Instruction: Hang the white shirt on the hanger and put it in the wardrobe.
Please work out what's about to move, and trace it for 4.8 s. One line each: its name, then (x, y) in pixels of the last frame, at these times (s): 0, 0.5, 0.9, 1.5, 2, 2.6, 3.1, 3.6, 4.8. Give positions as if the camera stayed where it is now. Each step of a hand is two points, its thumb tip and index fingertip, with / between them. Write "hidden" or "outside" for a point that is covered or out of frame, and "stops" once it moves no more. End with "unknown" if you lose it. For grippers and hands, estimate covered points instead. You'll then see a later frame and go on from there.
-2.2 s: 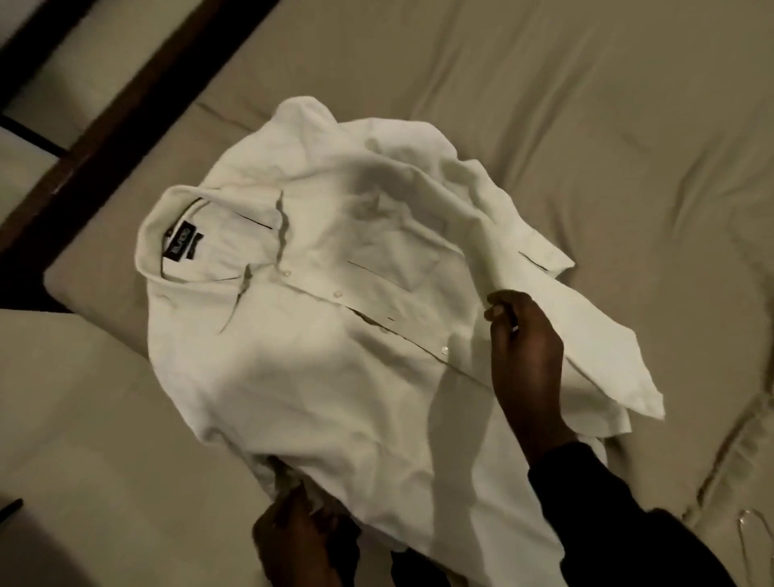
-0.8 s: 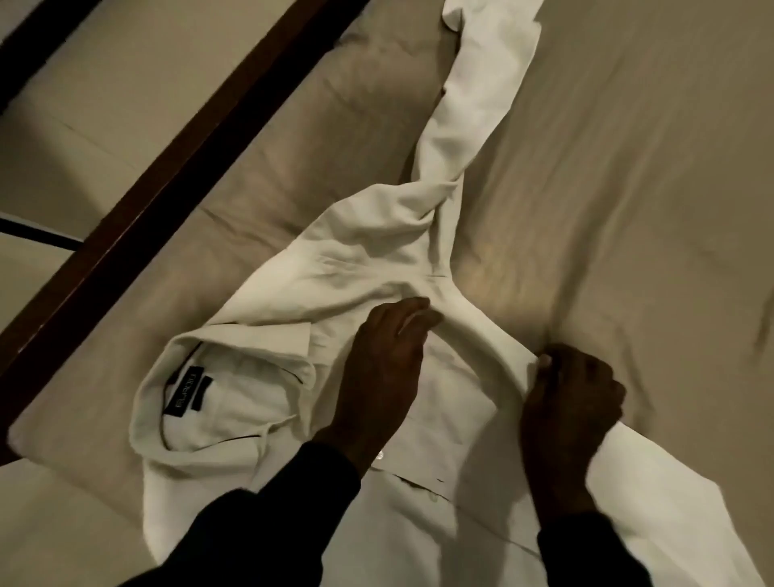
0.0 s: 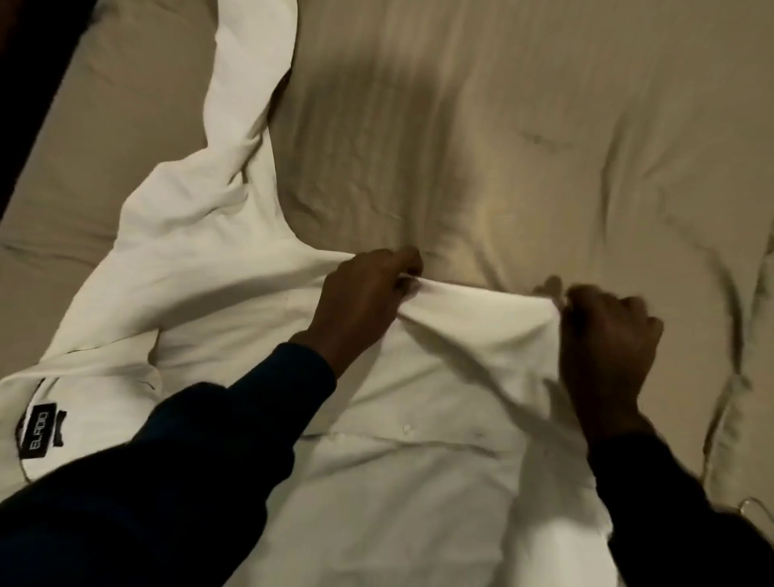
white button-up shirt: (357, 424) (342, 347) (386, 325) (384, 423) (367, 451) (393, 464) (328, 510) (331, 506) (408, 337)
left hand: (416, 278)/(415, 271) (555, 297)/(535, 279) (627, 283)/(627, 289) (568, 429)/(556, 415) outside outside outside outside (308, 109)/(308, 114)
right hand: (572, 303)/(574, 306) (635, 454)/(639, 471) (576, 561)/(555, 565) outside outside outside outside outside (569, 210)/(566, 200)

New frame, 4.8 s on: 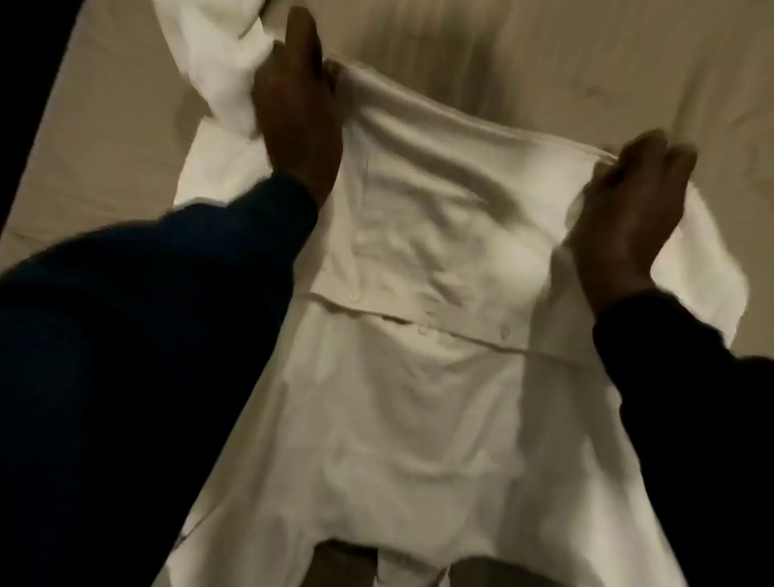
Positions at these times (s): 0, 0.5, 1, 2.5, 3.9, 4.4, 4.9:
white button-up shirt: (435, 327) (446, 297) (424, 317) (415, 336) hidden hidden hidden
left hand: (316, 65)/(317, 72) (231, 428)/(207, 425) (221, 521)/(255, 525) outside/(468, 547) unknown
right hand: (631, 173)/(627, 161) (479, 478)/(476, 469) outside outside unknown

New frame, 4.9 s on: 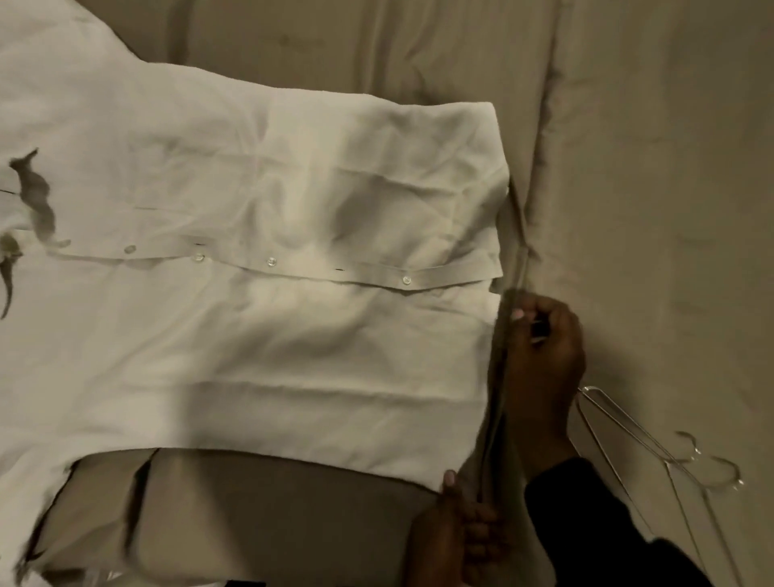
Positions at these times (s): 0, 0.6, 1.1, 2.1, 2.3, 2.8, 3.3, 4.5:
white button-up shirt: hidden (281, 250) (281, 250) (281, 250) (281, 250) (362, 277) (379, 285) (376, 287)
metal wire hanger: (689, 502) (675, 504) (682, 507) (416, 535) (85, 481) outside outside outside

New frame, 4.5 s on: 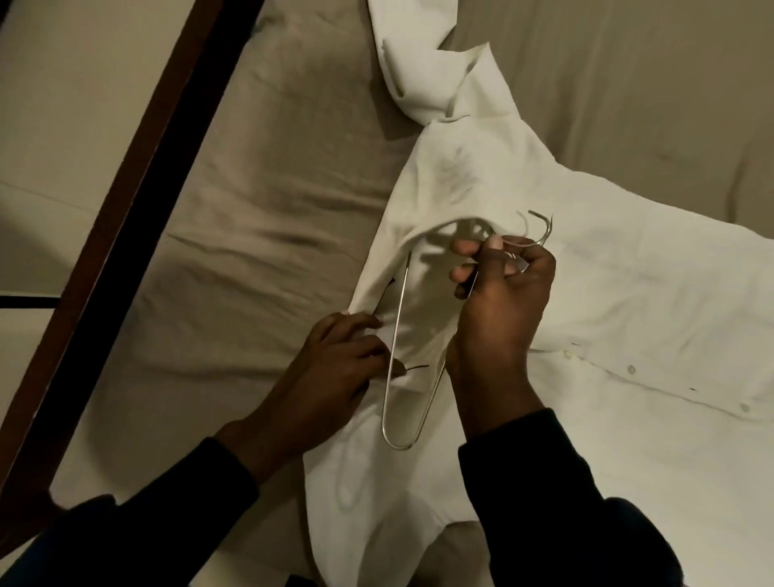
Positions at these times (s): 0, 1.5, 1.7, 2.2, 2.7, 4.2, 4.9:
white button-up shirt: (580, 357) (581, 358) (574, 353) (572, 348) (544, 294) (577, 309) (561, 322)
metal wire hanger: (441, 284) (336, 274) stops
left hand: (365, 375)/(401, 368) (411, 358)/(399, 326) (426, 349)/(427, 339) (391, 329)/(412, 329) (363, 351)/(371, 345) (423, 326)/(390, 318) (395, 314)/(383, 293)
right hand: (497, 242)/(502, 245) (452, 303)/(446, 302) (427, 289)/(421, 283) (414, 275)/(416, 259) (340, 299)/(335, 294) (400, 274)/(412, 290) (419, 289)/(420, 303)

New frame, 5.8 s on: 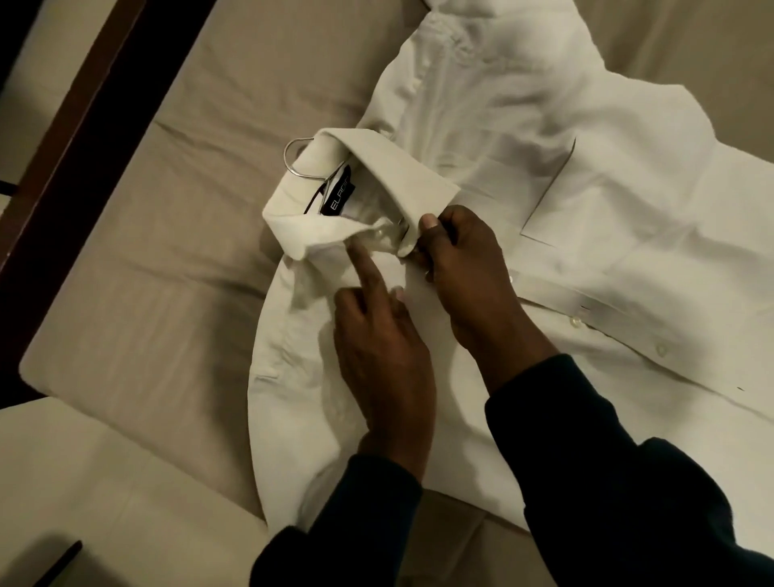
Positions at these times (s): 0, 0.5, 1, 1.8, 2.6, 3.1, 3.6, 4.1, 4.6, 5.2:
white button-up shirt: (580, 321) (576, 317) (565, 313) (534, 301) (530, 294) stops
left hand: (396, 288)/(352, 248) (384, 207)/(380, 203) (383, 218)/(381, 216) (371, 224)/(372, 214) (378, 223)/(381, 214) (378, 227)/(380, 217) (379, 228)/(381, 238) (376, 213)/(382, 231) (367, 231)/(378, 241) (362, 228)/(374, 235)
right hand: (430, 214)/(418, 230) (425, 209)/(414, 232) (431, 209)/(416, 236) (399, 230)/(399, 239) (394, 234)/(402, 216) (392, 237)/(399, 219) (397, 243)/(395, 230) (382, 237)/(386, 233) (379, 236)/(379, 243) (382, 237)/(376, 243)

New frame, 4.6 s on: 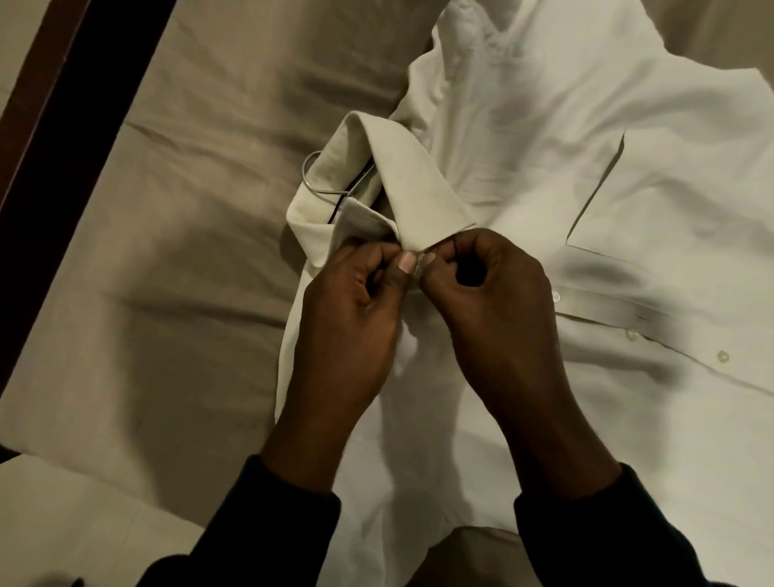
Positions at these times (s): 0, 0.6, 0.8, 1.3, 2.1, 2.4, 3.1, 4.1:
white button-up shirt: (629, 334) (628, 332) (632, 330) (631, 331) (628, 330) (630, 330) (555, 355) (560, 328)
metal wire hanger: (341, 195) (341, 195) (341, 195) (341, 195) (341, 195) (341, 195) (341, 195) (283, 147)
left hand: (406, 249)/(417, 259) (399, 245)/(413, 253) (415, 232)/(434, 247) (415, 238)/(439, 251) (418, 233)/(415, 269) (409, 209)/(380, 230) (314, 276)/(298, 249) (311, 254)/(296, 243)
right hand: (422, 255)/(423, 264) (426, 256)/(418, 263) (450, 259)/(443, 252) (441, 248)/(443, 244) (465, 249)/(454, 269) (475, 303)/(478, 256) (507, 102)/(495, 67) (271, 40)/(257, 38)

